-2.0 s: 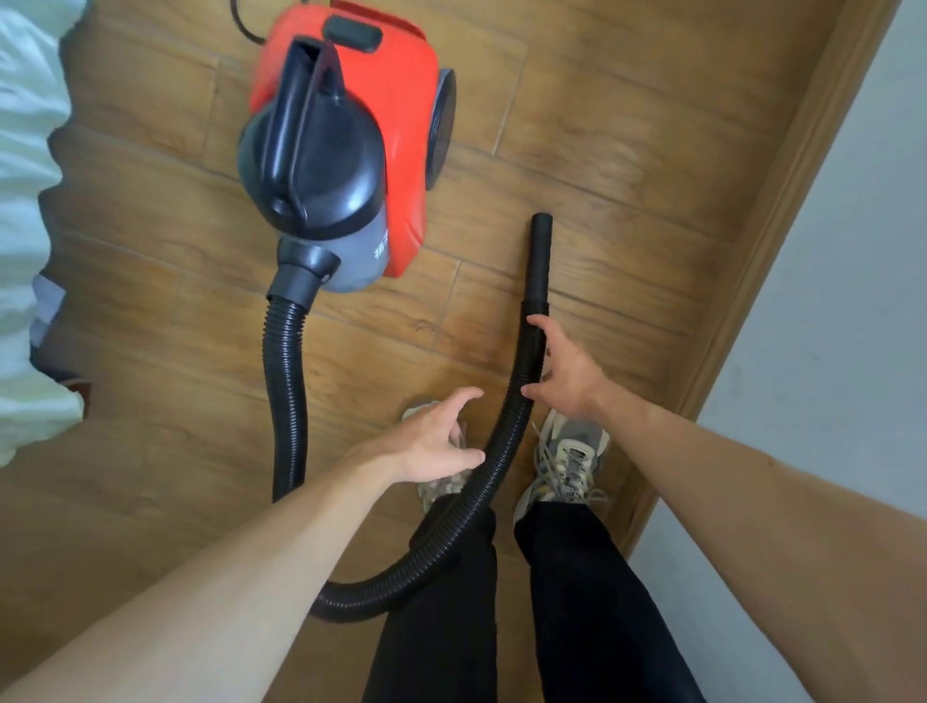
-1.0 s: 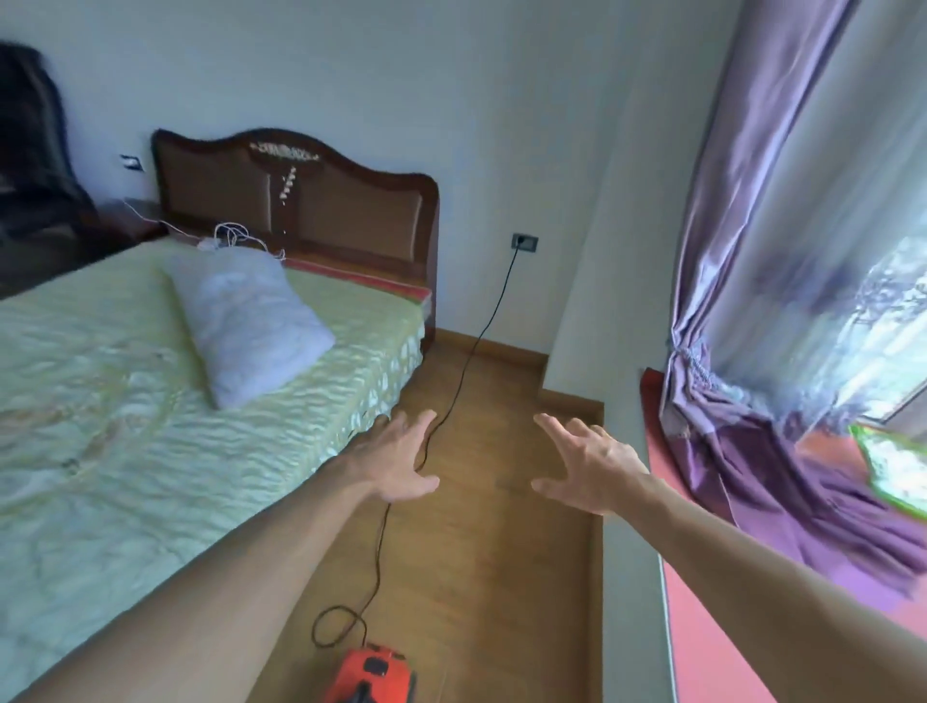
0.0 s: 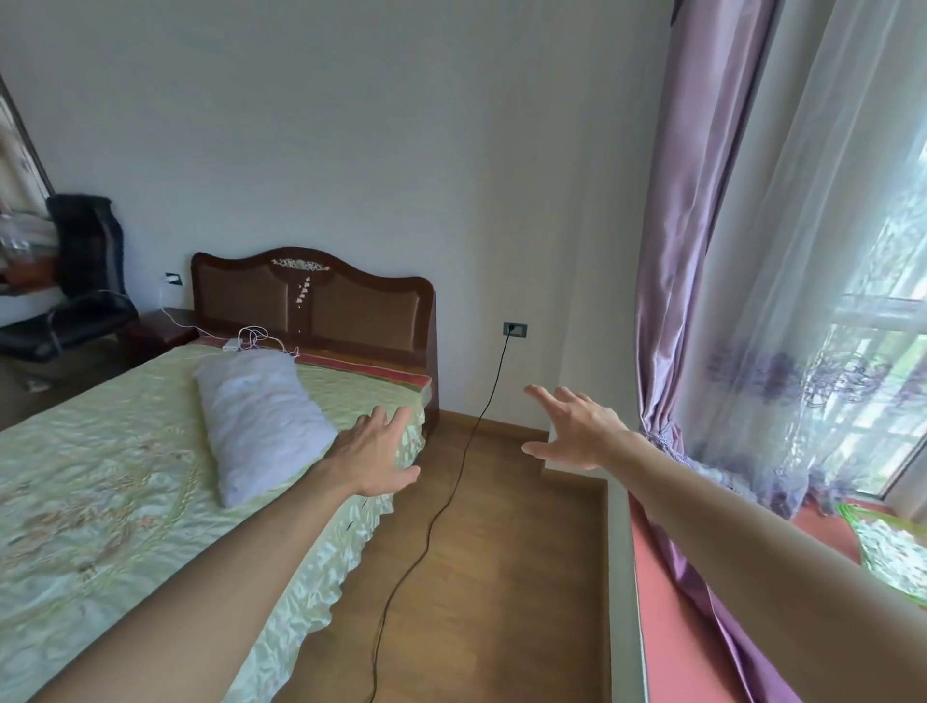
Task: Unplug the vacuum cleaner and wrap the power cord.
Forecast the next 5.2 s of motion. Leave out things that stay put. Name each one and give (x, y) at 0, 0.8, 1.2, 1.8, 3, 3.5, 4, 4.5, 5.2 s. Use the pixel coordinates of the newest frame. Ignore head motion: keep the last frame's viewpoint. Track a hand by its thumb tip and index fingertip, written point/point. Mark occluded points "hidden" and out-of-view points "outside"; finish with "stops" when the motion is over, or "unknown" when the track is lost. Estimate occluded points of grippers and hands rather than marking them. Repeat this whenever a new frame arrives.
left hand: (419, 465)/(409, 414) (522, 396)/(511, 354) (515, 380)/(504, 343) (483, 338)/(476, 305) (520, 291)/(514, 268) (517, 287)/(513, 268) (495, 280)/(491, 264) (487, 288)/(482, 274) (495, 316)/(490, 308)
right hand: (522, 440)/(526, 381) (606, 388)/(609, 346) (589, 375)/(592, 335) (544, 327)/(550, 292) (562, 290)/(565, 268) (558, 286)/(562, 268) (529, 277)/(534, 264) (518, 284)/(521, 274) (521, 316)/(524, 310)

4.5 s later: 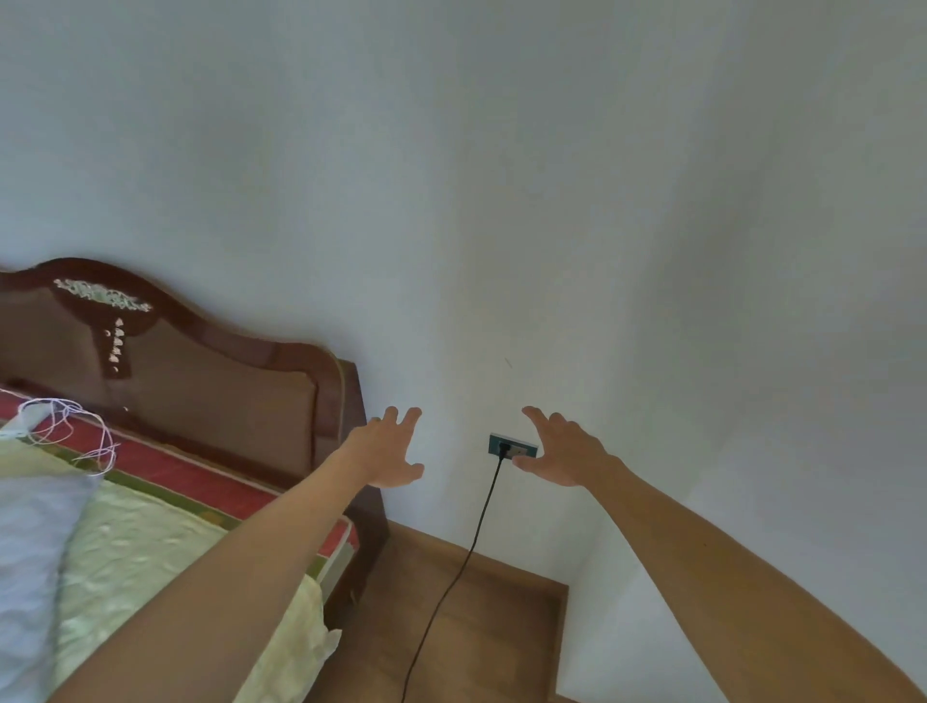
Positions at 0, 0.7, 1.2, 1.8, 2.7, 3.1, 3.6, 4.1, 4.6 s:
black power cord with plug: (504, 449) (504, 449) (504, 449) (504, 449) (502, 445) (501, 444) (486, 463) (474, 462) (433, 417)
left hand: (425, 464)/(419, 407) (460, 471)/(454, 436) (456, 487)/(459, 461) (479, 532)/(487, 506) (478, 543)/(484, 531) (478, 538)/(485, 524) (472, 565)/(481, 553) (462, 578)/(468, 561) (441, 548)/(441, 526)
right hand: (514, 457)/(527, 408) (522, 472)/(531, 440) (502, 472)/(518, 453) (489, 465)/(506, 457) (500, 452)/(504, 458) (501, 455)/(505, 456) (488, 474)/(495, 473) (474, 472)/(477, 474) (430, 422)/(433, 423)

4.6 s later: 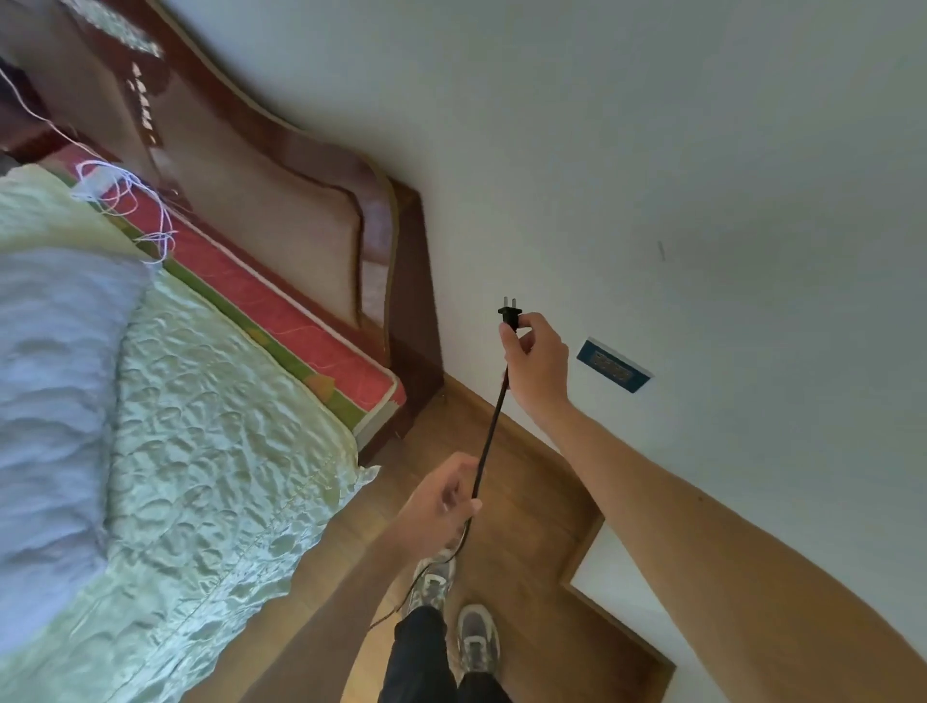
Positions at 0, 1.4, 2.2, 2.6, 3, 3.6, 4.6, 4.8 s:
black power cord with plug: (510, 316) hidden hidden hidden hidden hidden hidden outside
left hand: (477, 498)/(484, 468) outside unknown

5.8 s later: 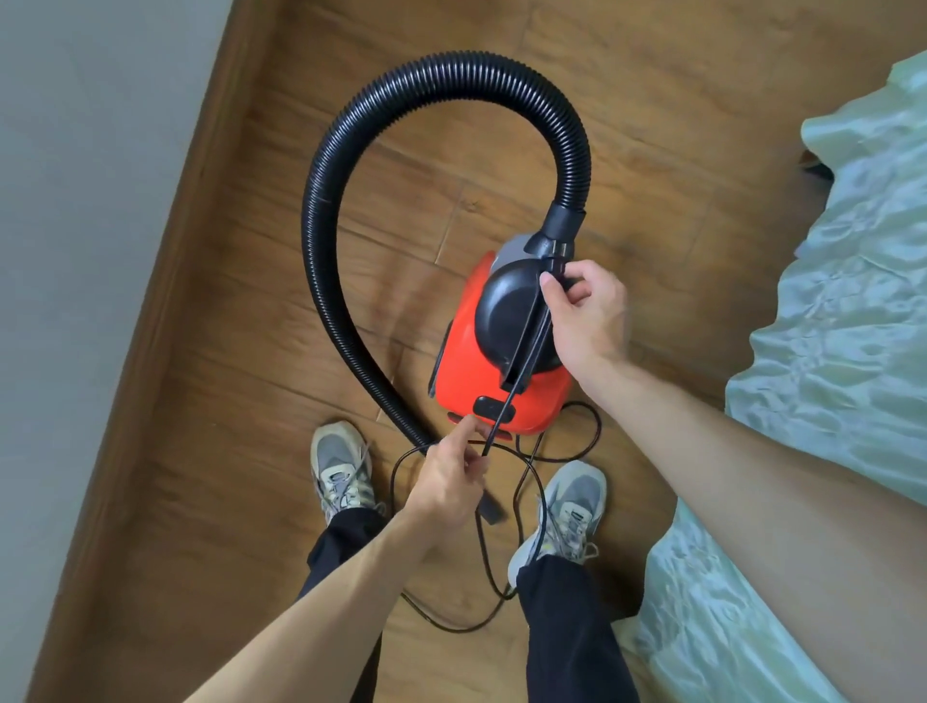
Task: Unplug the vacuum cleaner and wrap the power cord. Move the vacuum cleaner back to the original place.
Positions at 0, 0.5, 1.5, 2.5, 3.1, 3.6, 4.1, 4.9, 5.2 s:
red canister vacuum cleaner: (507, 339) (507, 339) (505, 337) (503, 347) (546, 276) hidden hidden hidden hidden
black ribbed vacuum hose: (338, 152) (338, 152) (338, 152) (345, 129) outside hidden hidden hidden hidden
black power cord with plug: (556, 268) (556, 256) (564, 257) (563, 259) (647, 51) hidden hidden hidden hidden
left hand: (475, 461)/(491, 443) (474, 436)/(484, 424) (425, 376)/(376, 345) (340, 290)/(327, 271) (252, 58)/outside unknown
right hand: (544, 272)/(549, 279) (543, 262)/(554, 272) (514, 300)/(556, 290) (530, 304)/(552, 297) (617, 135)/(654, 123) unknown

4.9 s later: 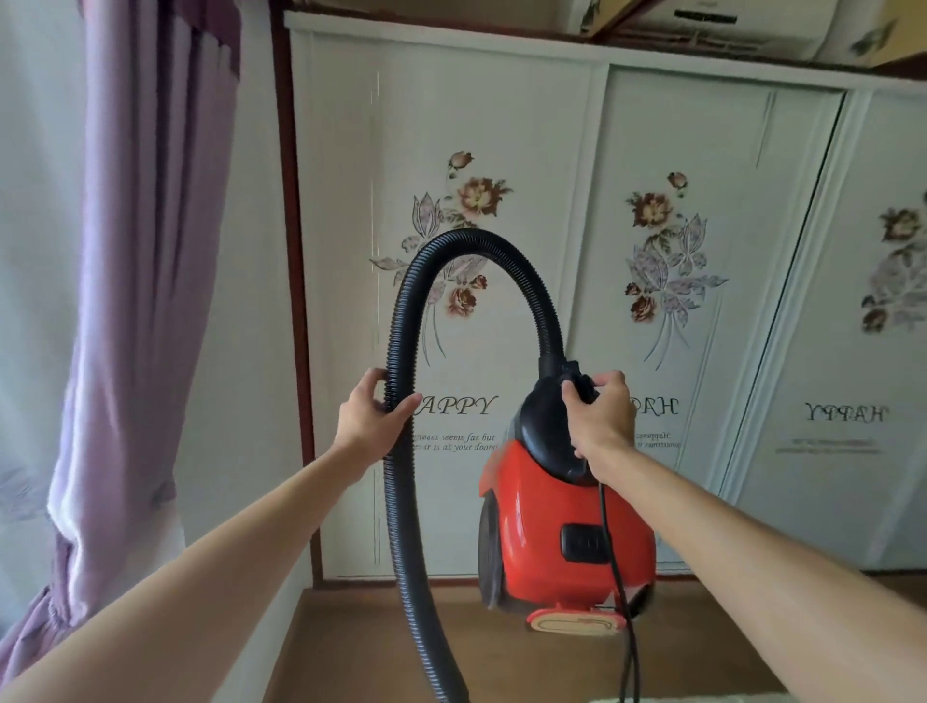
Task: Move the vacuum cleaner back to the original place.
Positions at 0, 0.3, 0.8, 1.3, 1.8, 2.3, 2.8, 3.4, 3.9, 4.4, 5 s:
red canister vacuum cleaner: (562, 510) (612, 474) (634, 444) (605, 405) (630, 392) (686, 376) (747, 382) (809, 391) (859, 398) outside outside
black ribbed vacuum hose: (413, 294) (465, 278) (510, 283) (527, 275) (563, 278) (631, 274) (707, 276) (792, 299) (855, 299) (924, 302) outside
black power cord with plug: (572, 373) (620, 354) (645, 342) (627, 326) (653, 322) (709, 314) (779, 322) (850, 342) (916, 350) outside outside
left hand: (420, 391)/(391, 373) (478, 362)/(449, 347) (513, 345)/(494, 335) (517, 321)/(507, 314) (549, 322)/(542, 316) (617, 315)/(609, 311) (685, 319)/(680, 315) (769, 333)/(766, 329) (824, 339)/(825, 334) (895, 337)/(894, 333) outside
right hand: (568, 377)/(586, 386) (612, 358)/(628, 372) (639, 346)/(649, 361) (621, 327)/(625, 341) (647, 322)/(651, 337) (703, 315)/(711, 322) (776, 326)/(779, 332) (849, 347)/(848, 351) (908, 352)/(917, 360) outside outside

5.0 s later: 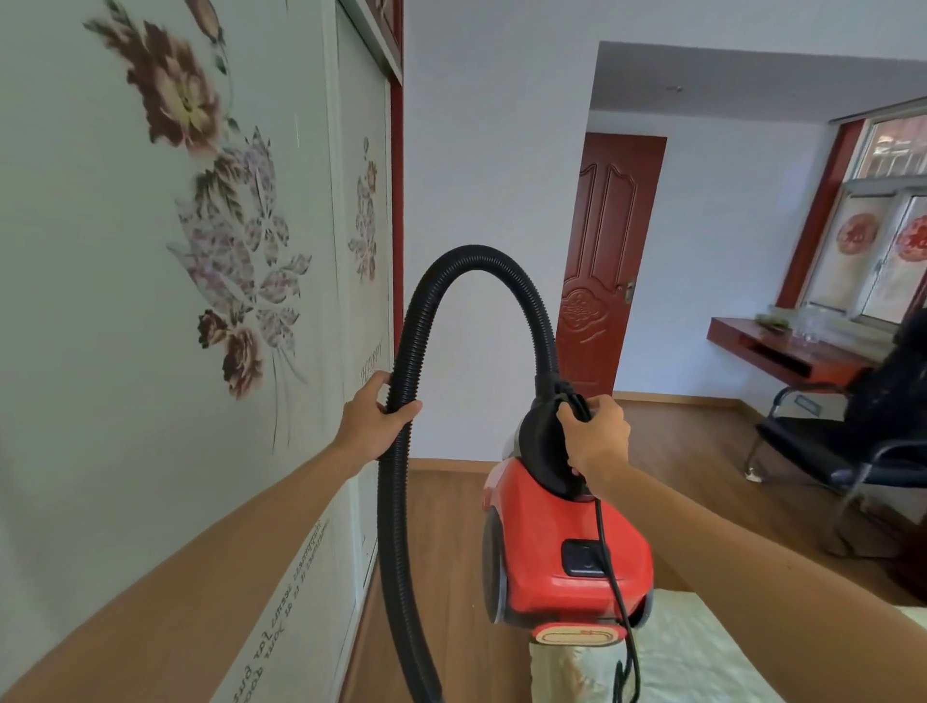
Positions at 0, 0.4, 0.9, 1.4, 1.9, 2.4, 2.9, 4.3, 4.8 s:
red canister vacuum cleaner: (563, 522) (541, 458) (537, 404) (534, 380) (524, 361) (497, 358) (483, 372) (470, 435) (465, 457)
black ribbed vacuum hose: (422, 309) (443, 304) (461, 283) (470, 284) (464, 280) (449, 293) (445, 319) (438, 409) (438, 424)
black power cord with plug: (566, 393) (548, 366) (545, 333) (535, 327) (523, 316) (500, 321) (490, 341) (475, 422) (471, 442)
left hand: (422, 398)/(406, 383) (444, 366)/(432, 355) (458, 339)/(448, 328) (469, 323)/(460, 316) (464, 313)/(457, 308) (446, 318)/(440, 315) (439, 341)/(434, 338) (433, 427)/(429, 426) (432, 451)/(429, 450)
right hand: (564, 404)/(575, 408) (545, 374)/(551, 384) (542, 340)/(546, 346) (534, 333)/(540, 336) (522, 322)/(526, 325) (499, 325)/(504, 327) (489, 346)/(490, 347) (474, 426)/(476, 426) (469, 447)/(472, 448)

